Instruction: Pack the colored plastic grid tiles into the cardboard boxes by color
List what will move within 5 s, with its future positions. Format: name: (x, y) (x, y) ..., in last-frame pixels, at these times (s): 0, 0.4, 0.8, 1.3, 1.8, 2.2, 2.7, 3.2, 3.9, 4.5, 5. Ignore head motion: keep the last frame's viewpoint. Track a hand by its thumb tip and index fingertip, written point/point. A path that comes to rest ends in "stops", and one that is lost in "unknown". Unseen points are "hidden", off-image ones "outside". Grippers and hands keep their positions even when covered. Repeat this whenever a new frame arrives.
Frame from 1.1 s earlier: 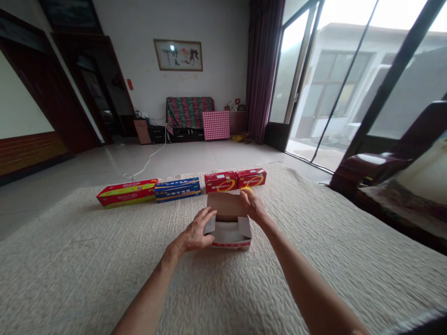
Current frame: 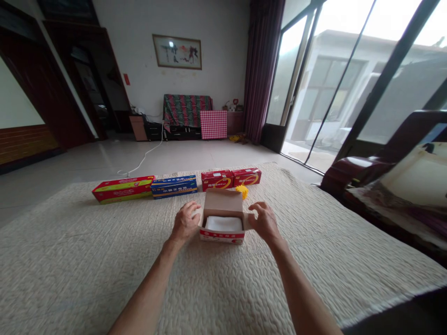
red and white cardboard box: (223, 224) (223, 223) (220, 218) (214, 209) (212, 211) (213, 208) (212, 210) (211, 211) (213, 212) (206, 216) (207, 216)
solid yellow plastic tile: (242, 189) (242, 189) (242, 189) (242, 189) (242, 189) (242, 189) (242, 189) (241, 190) (242, 184) (207, 210) (206, 215)
left hand: (197, 214)/(201, 207) (201, 213)/(207, 207) (200, 208)/(205, 202) (197, 199)/(200, 198) (196, 196)/(199, 197) (201, 196)/(208, 194) (203, 196)/(210, 198) stops
right hand: (253, 214)/(248, 210) (245, 216)/(242, 208) (241, 213)/(234, 204) (233, 204)/(226, 197) (229, 199)/(224, 198) (231, 196)/(227, 196) (246, 191)/(240, 183) (247, 194)/(239, 188) (243, 189)/(239, 182) (208, 214)/(204, 205) (211, 208)/(207, 202)

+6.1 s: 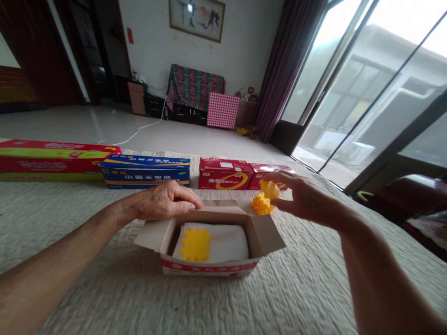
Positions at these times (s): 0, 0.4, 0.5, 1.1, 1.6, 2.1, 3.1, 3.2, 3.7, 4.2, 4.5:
solid yellow plastic tile: (270, 189) (240, 234) (239, 233) (232, 239) (232, 239) (232, 239) (232, 239) (232, 239) (232, 239) (232, 239) hidden
yellow window-grid tile: (262, 202) (262, 202) (262, 202) (262, 202) (265, 201) (257, 187) (197, 244) stops
solid yellow plastic tile: hidden hidden hidden hidden hidden (262, 203) (262, 203) (262, 203) (264, 202) (244, 221) (233, 239)
right hand: (273, 200)/(258, 180) (246, 247)/(228, 224) (245, 247)/(228, 226) (277, 205)/(254, 188) (280, 207)/(255, 193) (257, 201)/(249, 177) (270, 197)/(249, 180) (279, 202)/(256, 184) (274, 207)/(257, 194) (253, 236)/(239, 207) (246, 248)/(226, 227)

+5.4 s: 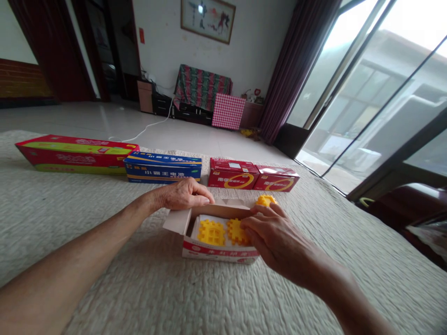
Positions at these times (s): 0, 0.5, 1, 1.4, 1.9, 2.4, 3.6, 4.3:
yellow window-grid tile: (267, 200) (267, 200) (267, 200) (267, 200) (267, 200) (270, 202) (212, 232) (211, 233)
right hand: (249, 228)/(251, 244) (251, 228)/(255, 244) (216, 256)/(211, 247) (208, 264)/(203, 242) (290, 203)/(275, 188) (278, 208)/(265, 202) (227, 232)/(214, 216) (279, 212)/(261, 195)

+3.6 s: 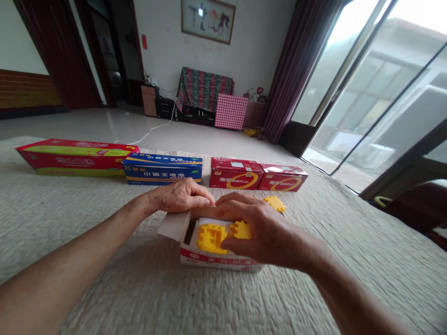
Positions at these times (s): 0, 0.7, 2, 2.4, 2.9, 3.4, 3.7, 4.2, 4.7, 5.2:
solid yellow plastic tile: (275, 203) (275, 203) (218, 231) (212, 239) (211, 238) (214, 237) (214, 237) (214, 237) (214, 237) hidden
yellow square-frame tile: hidden hidden (273, 204) (273, 204) (273, 204) (273, 204) (273, 204) (276, 202) (227, 216) (216, 231)
right hand: (229, 237)/(214, 219) (287, 214)/(266, 196) (222, 248)/(209, 219) (230, 233)/(215, 233) (226, 240)/(219, 249) (258, 204)/(243, 200) (285, 209)/(268, 192) (282, 209)/(268, 194) (237, 231)/(222, 207) (226, 246)/(206, 221)

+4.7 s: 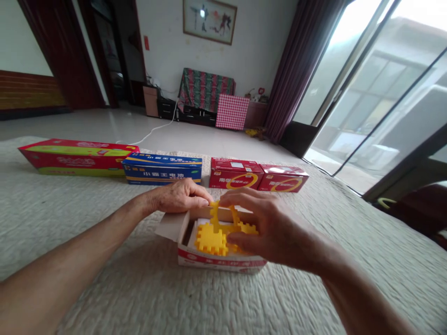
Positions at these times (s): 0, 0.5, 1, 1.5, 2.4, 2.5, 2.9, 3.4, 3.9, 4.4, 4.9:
yellow square-frame tile: (224, 217) (214, 232) (213, 237) stops
yellow square-frame tile: hidden (271, 206) (271, 206) (273, 205) (248, 231) (248, 231) (245, 234) stops
yellow square-frame tile: hidden hidden hidden hidden hidden hidden (271, 208) (271, 208) (274, 206) (297, 209) (293, 195)
right hand: (234, 232)/(220, 208) (224, 247)/(204, 221) (269, 198)/(258, 186) (275, 213)/(264, 201) (259, 242)/(243, 226) (258, 241)/(243, 227) (266, 229)/(248, 207) (288, 212)/(267, 199) (279, 214)/(266, 200) (289, 220)/(285, 199) (280, 216)/(283, 174)

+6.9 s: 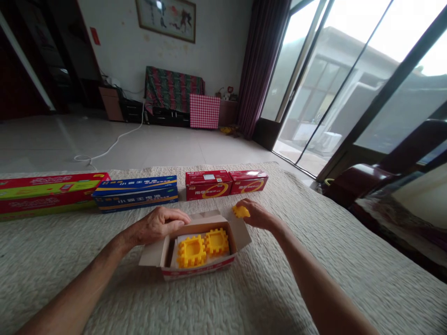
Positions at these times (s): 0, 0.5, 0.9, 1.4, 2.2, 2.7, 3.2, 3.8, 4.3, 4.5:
solid yellow plastic tile: (241, 211) (219, 238) stops
yellow arch-frame tile: hidden (238, 208) (238, 208) (241, 210) (234, 199) (194, 245) stops
left hand: (183, 224)/(190, 227) (184, 224)/(190, 227) (184, 224)/(190, 227) (182, 224)/(190, 227) (183, 224)/(190, 226) (183, 224)/(192, 226) (176, 215)/(184, 212) (149, 235)/(150, 224) (171, 233)/(163, 212) (172, 236)/(167, 212)
right hand: (248, 217)/(237, 207) (228, 244)/(215, 230) (228, 240)/(216, 223) (252, 217)/(236, 203) (236, 210)/(229, 193) (200, 256)/(183, 241) (235, 209)/(229, 198) (260, 226)/(245, 217) (233, 226)/(230, 219) (228, 229)/(228, 212)

